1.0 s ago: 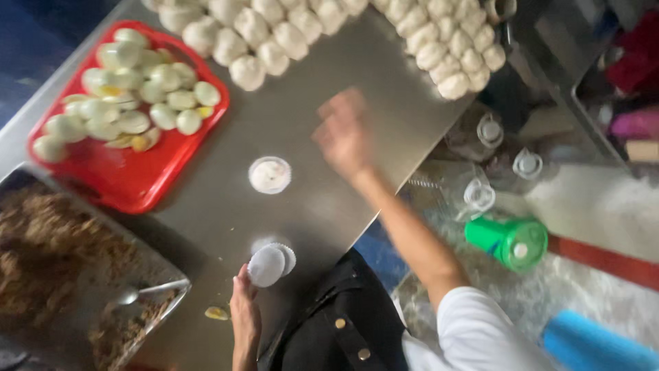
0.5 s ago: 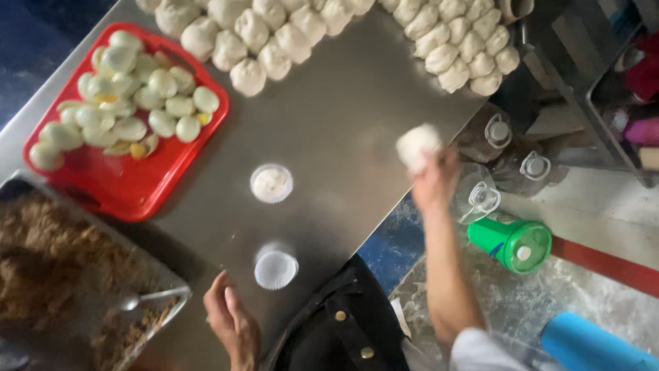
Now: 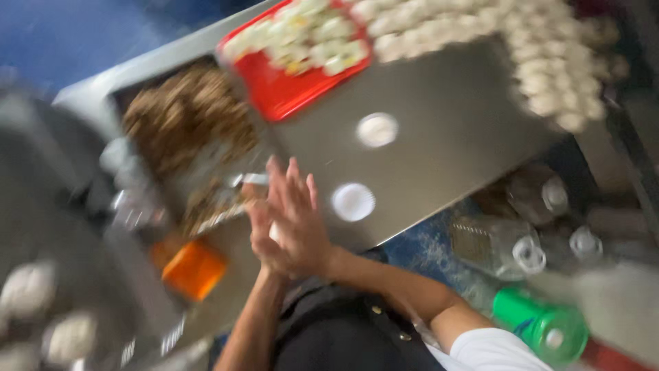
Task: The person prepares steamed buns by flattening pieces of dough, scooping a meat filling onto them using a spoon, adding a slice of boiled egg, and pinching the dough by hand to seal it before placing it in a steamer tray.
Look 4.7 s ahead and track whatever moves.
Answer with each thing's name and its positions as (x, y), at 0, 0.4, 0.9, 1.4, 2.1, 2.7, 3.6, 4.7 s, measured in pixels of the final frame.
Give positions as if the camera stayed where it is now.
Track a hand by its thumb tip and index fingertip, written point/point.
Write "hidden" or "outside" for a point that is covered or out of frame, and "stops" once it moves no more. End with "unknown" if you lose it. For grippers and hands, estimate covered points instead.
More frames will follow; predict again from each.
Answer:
white dough piece: (276, 233) (201, 306) (223, 297) (223, 280) (211, 250) (179, 222) (195, 238) (213, 272)
metal spoon: (252, 180) (252, 180) (243, 194) (245, 132) (251, 211) (234, 200) (225, 214) (224, 214)
left hand: (246, 211)/(282, 176) (182, 256)/(208, 215) (243, 298)/(247, 285) (230, 275)/(235, 263) (216, 248)/(225, 238) (184, 217)/(194, 203) (197, 234)/(204, 221) (218, 257)/(221, 248)
right hand: (268, 226)/(266, 184) (225, 263)/(204, 234) (250, 199)/(255, 191) (266, 153)/(254, 141) (270, 206)/(262, 203) (266, 219)/(253, 208) (254, 212)/(240, 209) (273, 236)/(271, 225)

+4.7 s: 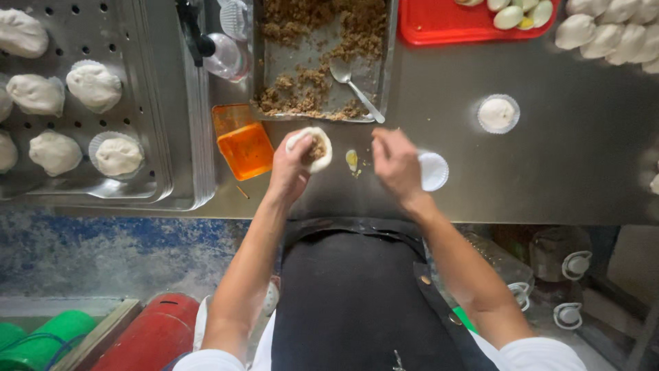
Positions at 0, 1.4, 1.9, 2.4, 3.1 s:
white dough piece: (312, 148) (332, 175) (342, 164) (355, 175) (357, 181)
boiled egg slice: (352, 161) (341, 173) (349, 164) hidden hidden
left hand: (307, 137)/(311, 131) (338, 172)/(341, 144) (350, 173)/(341, 140) (364, 180)/(368, 153) (362, 196)/(368, 163)
right hand: (376, 141)/(377, 130) (350, 171)/(346, 158) (370, 174)/(376, 164) (377, 181)/(377, 165) (362, 193)/(362, 180)

